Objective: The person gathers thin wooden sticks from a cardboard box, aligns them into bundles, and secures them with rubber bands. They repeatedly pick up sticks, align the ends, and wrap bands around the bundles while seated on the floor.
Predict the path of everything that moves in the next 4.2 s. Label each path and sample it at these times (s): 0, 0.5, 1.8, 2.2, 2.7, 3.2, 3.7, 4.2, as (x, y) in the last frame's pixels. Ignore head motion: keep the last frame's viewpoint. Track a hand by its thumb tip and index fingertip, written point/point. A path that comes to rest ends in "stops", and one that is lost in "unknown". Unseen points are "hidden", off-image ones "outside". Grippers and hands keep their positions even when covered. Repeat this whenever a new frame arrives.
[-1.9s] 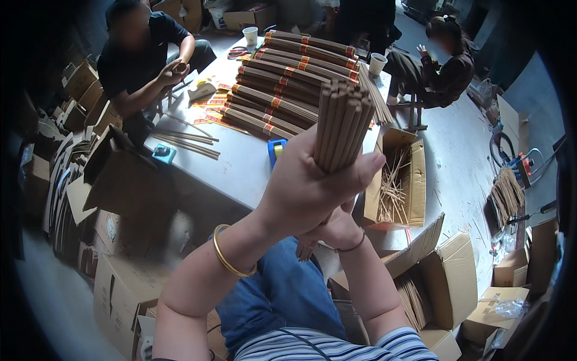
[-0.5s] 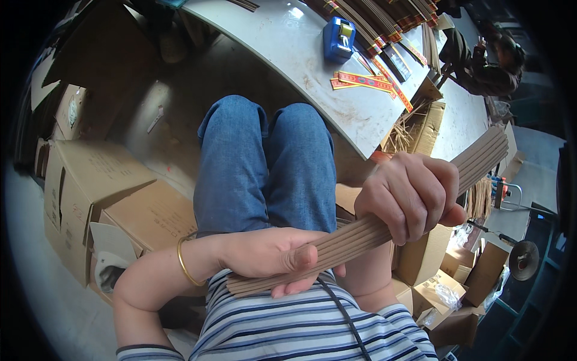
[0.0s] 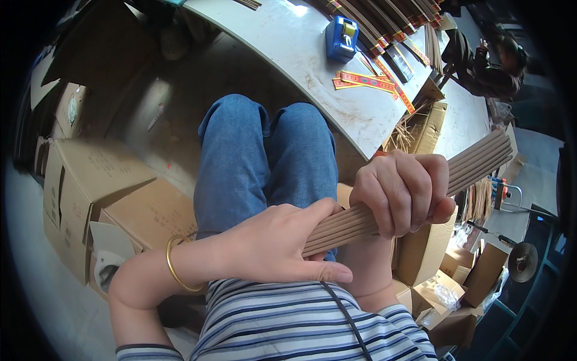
bundle of thin brown sticks: (377, 215) (364, 198) (282, 124) (282, 117) (283, 115) (340, 145) (295, 144) (233, 253)
left hand: (347, 271)/(330, 227) (333, 245)/(315, 209) (271, 169)/(261, 182) (257, 172)/(243, 191) (252, 180)/(241, 200) (307, 185)/(305, 205) outside unknown
right hand: (458, 204)/(436, 205) (413, 165)/(403, 188) (355, 82)/(357, 76) (355, 80)/(358, 75) (357, 78)/(362, 75) (364, 82)/(336, 104) (227, 232)/(252, 203) (247, 307)/(264, 276)

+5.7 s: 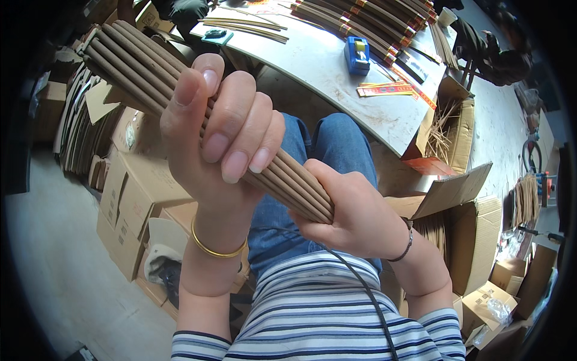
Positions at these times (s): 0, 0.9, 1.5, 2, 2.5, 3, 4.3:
bundle of thin brown sticks: (242, 152) (250, 156) (255, 163) (250, 176) (247, 177) (252, 158) (422, 85)
left hand: (180, 69)/(198, 89) (183, 82)/(203, 106) (181, 90)/(199, 122) (184, 117)/(213, 141) (189, 124)/(211, 155) (208, 89)/(230, 142) (463, 76)/(449, 78)
right hand: (294, 221)/(299, 192) (298, 214)/(305, 189) (290, 238)/(291, 211) (299, 221)/(306, 194) (298, 224)/(301, 195) (292, 213)/(295, 186) (388, 85)/(391, 79)

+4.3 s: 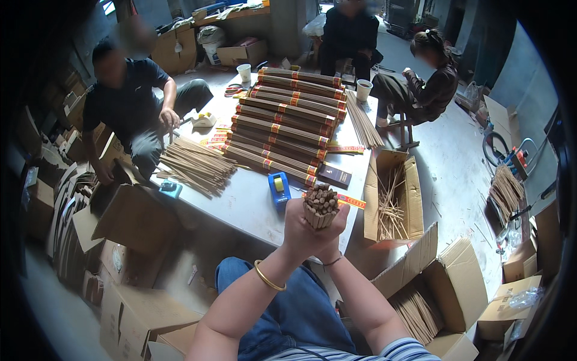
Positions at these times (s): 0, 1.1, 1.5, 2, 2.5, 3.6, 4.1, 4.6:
bundle of thin brown sticks: (320, 221) (298, 303) (278, 303) (270, 307) (243, 282) (243, 281) (237, 281) (234, 276)
left hand: (346, 206)/(334, 213) (301, 345)/(297, 340) (284, 333)/(286, 326) (274, 334)/(278, 328) (245, 302)/(259, 293) (237, 311)/(248, 296) (240, 313)/(245, 295) (242, 312)/(243, 290)
right hand: (298, 225)/(301, 215) (307, 256)/(310, 275) (273, 269)/(271, 286) (272, 264)/(269, 285) (241, 287)/(235, 272) (243, 297)/(239, 278) (243, 297)/(239, 276) (236, 291)/(240, 275)

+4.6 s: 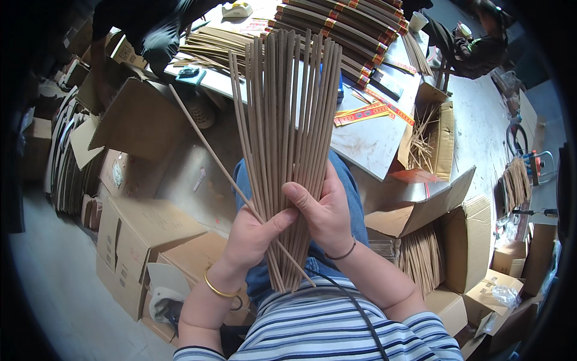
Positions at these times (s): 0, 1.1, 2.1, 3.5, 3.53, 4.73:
bundle of thin brown sticks: (287, 162) (294, 153) (320, 155) (319, 168) (318, 172) (333, 147)
left hand: (291, 214)/(290, 185) (291, 201)/(300, 198) (317, 204)/(325, 183) (289, 200)/(297, 196) (288, 199)/(295, 195) (308, 208)/(318, 190)
right hand: (295, 180)/(296, 161) (320, 156)/(314, 153) (325, 157)/(320, 149) (368, 155)/(353, 163) (379, 152)/(363, 162) (328, 152)/(323, 138)

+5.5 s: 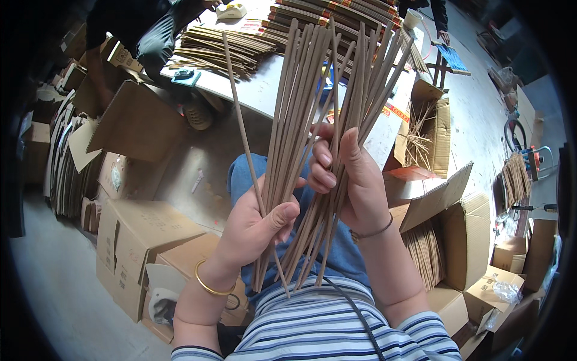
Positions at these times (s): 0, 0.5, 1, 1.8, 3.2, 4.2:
bundle of thin brown sticks: (316, 158) (306, 163) (305, 162) (311, 149) (371, 82) (367, 99)
left hand: (296, 208)/(299, 188) (305, 211)/(291, 181) (303, 217)/(288, 181) (311, 202)/(291, 175) (429, 82)/(419, 61) (434, 87)/(419, 60)
right hand: (358, 127)/(314, 130) (345, 122)/(300, 116) (354, 122)/(303, 117) (309, 123)/(304, 116) (338, 117)/(353, 108) (337, 121)/(351, 113)

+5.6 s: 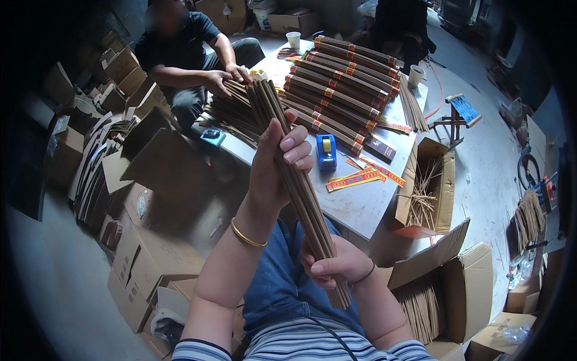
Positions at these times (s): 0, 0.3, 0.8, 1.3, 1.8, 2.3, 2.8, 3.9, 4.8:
bundle of thin brown sticks: (300, 191) (273, 198) (231, 225) (218, 243) (209, 270) (218, 254) (225, 245) (221, 252) (221, 262)
left hand: (268, 118)/(293, 113) (265, 141)/(262, 139) (205, 190)/(213, 191) (183, 206)/(193, 216) (168, 233)/(178, 246) (187, 216)/(200, 236) (202, 211)/(205, 224) (191, 221)/(207, 234) (180, 230)/(196, 243)
right hand: (313, 268)/(316, 263) (282, 260)/(292, 252) (257, 272)/(269, 260) (255, 283)/(262, 266) (244, 323)/(251, 312) (244, 295)/(254, 281) (258, 273)/(264, 262) (245, 293)/(253, 274) (245, 300)/(255, 283)

